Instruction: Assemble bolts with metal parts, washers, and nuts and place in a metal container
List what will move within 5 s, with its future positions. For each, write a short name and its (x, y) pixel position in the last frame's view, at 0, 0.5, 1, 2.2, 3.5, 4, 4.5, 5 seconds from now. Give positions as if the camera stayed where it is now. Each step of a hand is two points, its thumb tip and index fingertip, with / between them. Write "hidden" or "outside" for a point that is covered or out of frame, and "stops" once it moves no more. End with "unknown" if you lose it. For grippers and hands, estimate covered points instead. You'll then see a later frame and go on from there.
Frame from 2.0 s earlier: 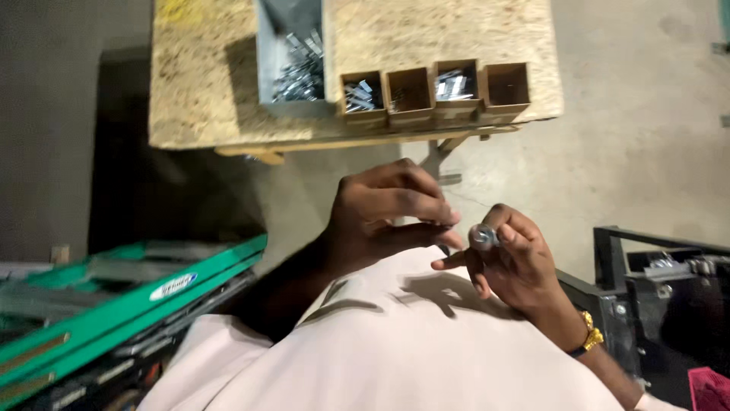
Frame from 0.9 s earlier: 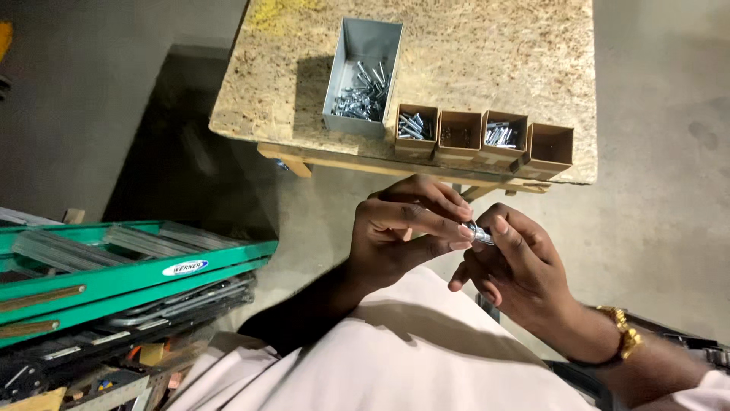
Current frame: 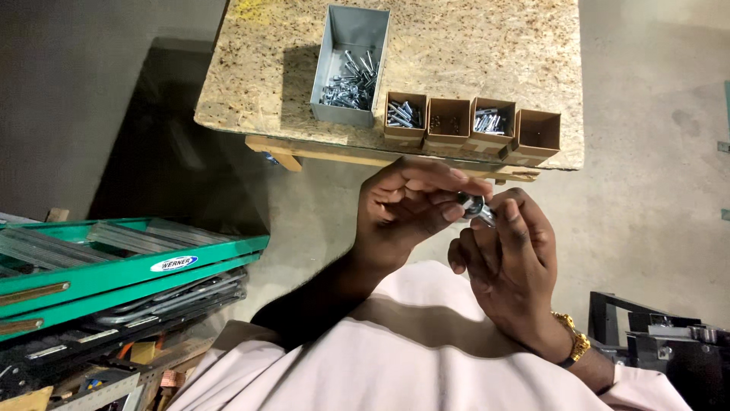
steel bolt with sleeve and washer: (481, 211) (476, 221) (469, 223) (430, 181) hidden hidden hidden hidden
steel hex nut: (467, 202) (462, 212) (454, 214) hidden hidden hidden hidden hidden
steel bolt: hidden hidden hidden hidden hidden (497, 187) (575, 247) (613, 260)
left hand: (456, 211)/(460, 183) (442, 203)/(439, 158) (462, 230)/(432, 172) (414, 178)/(416, 170) (401, 115)/(406, 112) (486, 181)/(504, 168) (487, 146)/(480, 140) (497, 142)/(482, 118)
right hand: (510, 202)/(491, 223) (505, 214)/(489, 237) (492, 211)/(478, 231) (450, 202)/(447, 188) (533, 231)/(518, 233) (527, 212)/(525, 200) (586, 255)/(566, 277) (625, 269)/(599, 285)

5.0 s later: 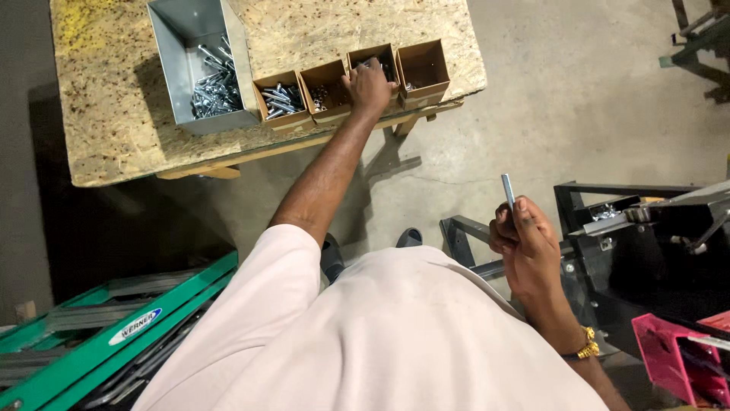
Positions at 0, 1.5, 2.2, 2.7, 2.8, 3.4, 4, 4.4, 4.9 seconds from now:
steel bolt: (509, 193) (404, 201) (405, 228) (473, 231) (487, 235) (568, 234) (525, 207) (403, 211) (366, 218)
metal sleeve: hidden (355, 201) (370, 231) hidden hidden hidden hidden hidden hidden
flat steel washer: hidden hidden hidden hidden hidden hidden hidden (383, 213) (321, 234)
left hand: (398, 84)/(374, 63) (372, 212)/(368, 199) (382, 241)/(379, 230) (435, 112)/(432, 113) (425, 85)/(429, 90) (403, 85)/(411, 81) (475, 149)/(474, 155) (377, 236)/(385, 228) (328, 263)/(321, 251)
right hand: (520, 200)/(503, 223) (414, 199)/(407, 207) (419, 213)/(407, 234) (488, 227)/(467, 240) (505, 229)/(481, 243) (588, 230)/(558, 241) (541, 199)/(516, 215) (410, 205)/(400, 219) (374, 209)/(357, 234)

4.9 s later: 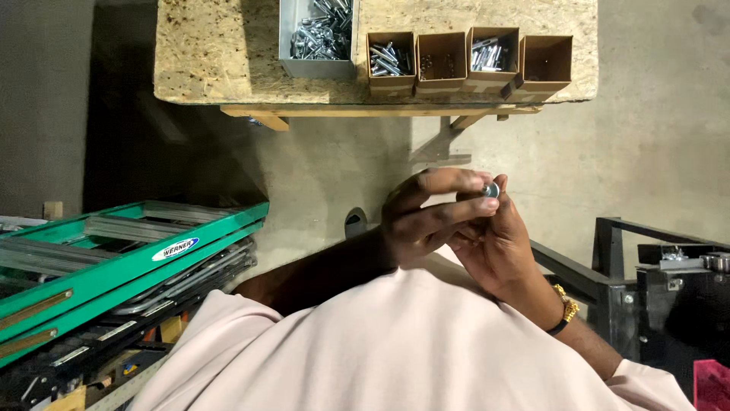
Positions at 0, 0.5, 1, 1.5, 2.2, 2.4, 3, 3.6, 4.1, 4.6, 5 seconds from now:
steel bolt: (490, 192) (547, 226) (624, 261) (598, 217) (463, 208) (446, 229) (436, 206) (441, 198) (436, 206) (434, 214) (428, 213)
flat steel washer: (490, 191) (547, 226) (624, 261) (598, 217) (452, 205) (435, 227) (422, 199) (429, 194) (425, 199) (423, 202) (421, 205)
steel hex nut: hidden hidden hidden hidden (451, 209) (428, 234) (415, 201) (421, 198) (417, 203) (414, 208) (411, 211)
left hand: (482, 222)/(493, 207) (468, 85)/(460, 78) (431, 56)/(429, 61) (499, 107)/(501, 103) (457, 222)/(451, 205) (436, 239)/(431, 225) (423, 212)/(415, 195) (415, 204)/(417, 173) (419, 209)/(404, 169) (408, 225)/(405, 196) (411, 220)/(387, 188)
right hand: (501, 185)/(477, 205) (561, 214)/(532, 237) (644, 249)/(603, 268) (619, 213)/(588, 228) (474, 189)/(471, 205) (466, 222)/(455, 223) (456, 210)/(434, 202) (460, 201)/(446, 198) (456, 207)/(445, 204) (453, 215)/(440, 212) (447, 212)/(438, 215)

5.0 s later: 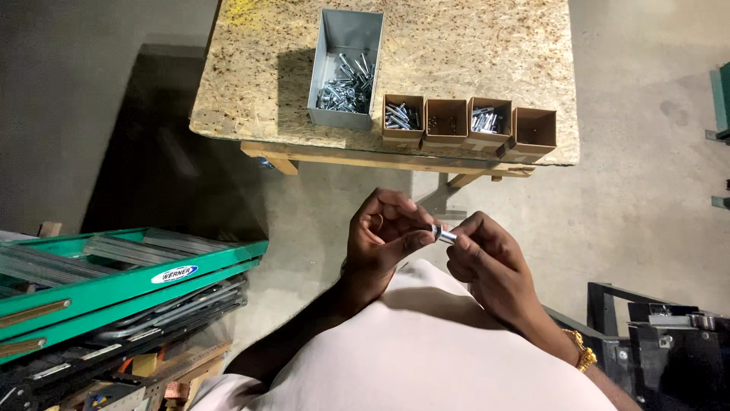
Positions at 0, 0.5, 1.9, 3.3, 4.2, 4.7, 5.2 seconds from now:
steel bolt: (446, 236) (442, 228) (439, 223) hidden hidden hidden hidden
steel bolt: hidden hidden hidden hidden hidden (549, 242) (615, 275)
left hand: (434, 238)/(413, 210) (431, 228)/(414, 200) (435, 236)/(421, 200) (393, 112)/(401, 108) (520, 231)/(515, 235) (515, 142)/(512, 138) (507, 132)/(514, 137)
right hand: (462, 239)/(452, 242) (459, 232)/(452, 233) (454, 220)/(441, 236) (531, 241)/(507, 243) (530, 226)/(498, 218) (570, 258)/(556, 247) (624, 299)/(628, 287)

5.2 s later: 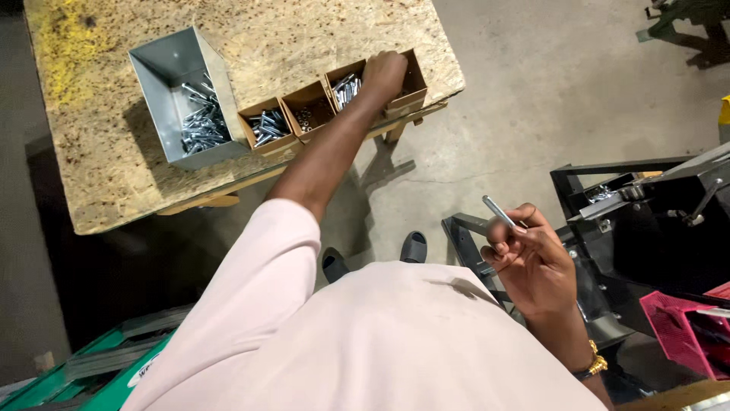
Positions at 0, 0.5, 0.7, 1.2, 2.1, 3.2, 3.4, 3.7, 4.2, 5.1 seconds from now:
steel bolt: (500, 213) (517, 213) (510, 211) (486, 213) (515, 217) (545, 229) (549, 230) (538, 230) (503, 209) (386, 206)
flat steel washer: hidden hidden hidden hidden hidden hidden hidden hidden (479, 168) (347, 213)
left hand: (389, 80)/(394, 84) (355, 99)/(362, 101) (352, 101)/(358, 103) (472, 217)/(478, 207) (427, 91)/(438, 92) (386, 94)/(391, 92) (387, 99)/(383, 94) (375, 103)/(380, 103) (473, 172)/(479, 167) (349, 235)/(353, 228)
right hand: (516, 233)/(513, 221) (528, 224)/(529, 221) (518, 222)/(518, 224) (509, 217)/(514, 213) (526, 208)/(509, 222) (560, 223)/(537, 235) (563, 224)/(540, 237) (552, 222)/(531, 236) (516, 202)/(495, 207) (395, 208)/(377, 197)

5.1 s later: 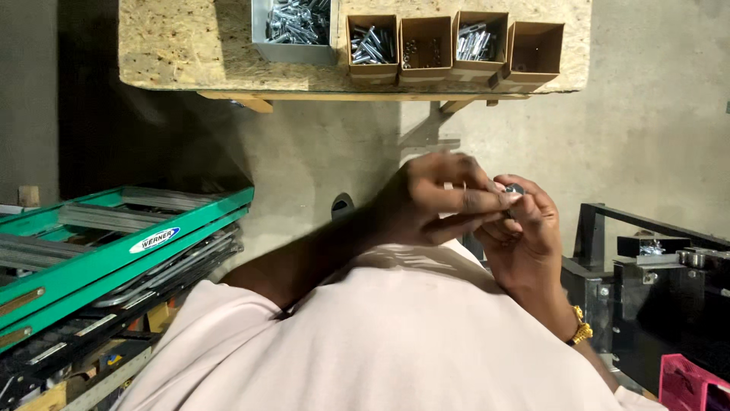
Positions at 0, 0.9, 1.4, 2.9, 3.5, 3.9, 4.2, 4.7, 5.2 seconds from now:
steel bolt: (513, 192) (547, 218) (547, 211) (474, 212) (464, 226) (460, 233) (455, 226) stops
flat steel washer: (513, 191) (547, 216) (547, 208) (462, 206) (452, 221) stops
steel hex nut: hidden hidden hidden (444, 207) (435, 229) (435, 233) (435, 236) (451, 222) (450, 220)
left hand: (501, 212)/(517, 209) (429, 44)/(437, 48) (431, 49)/(439, 49) (445, 220)/(446, 210) (436, 237)/(435, 225) (431, 255)/(424, 208) (436, 247)/(428, 188) (444, 255)/(447, 186) (418, 224)/(428, 163)
right hand: (526, 199)/(504, 178) (556, 226)/(543, 204) (553, 218)/(542, 196) (445, 219)/(455, 189) (445, 233)/(443, 205) (449, 240)/(440, 215) (455, 231)/(439, 211) (468, 228)/(455, 219) (466, 226)/(441, 220)

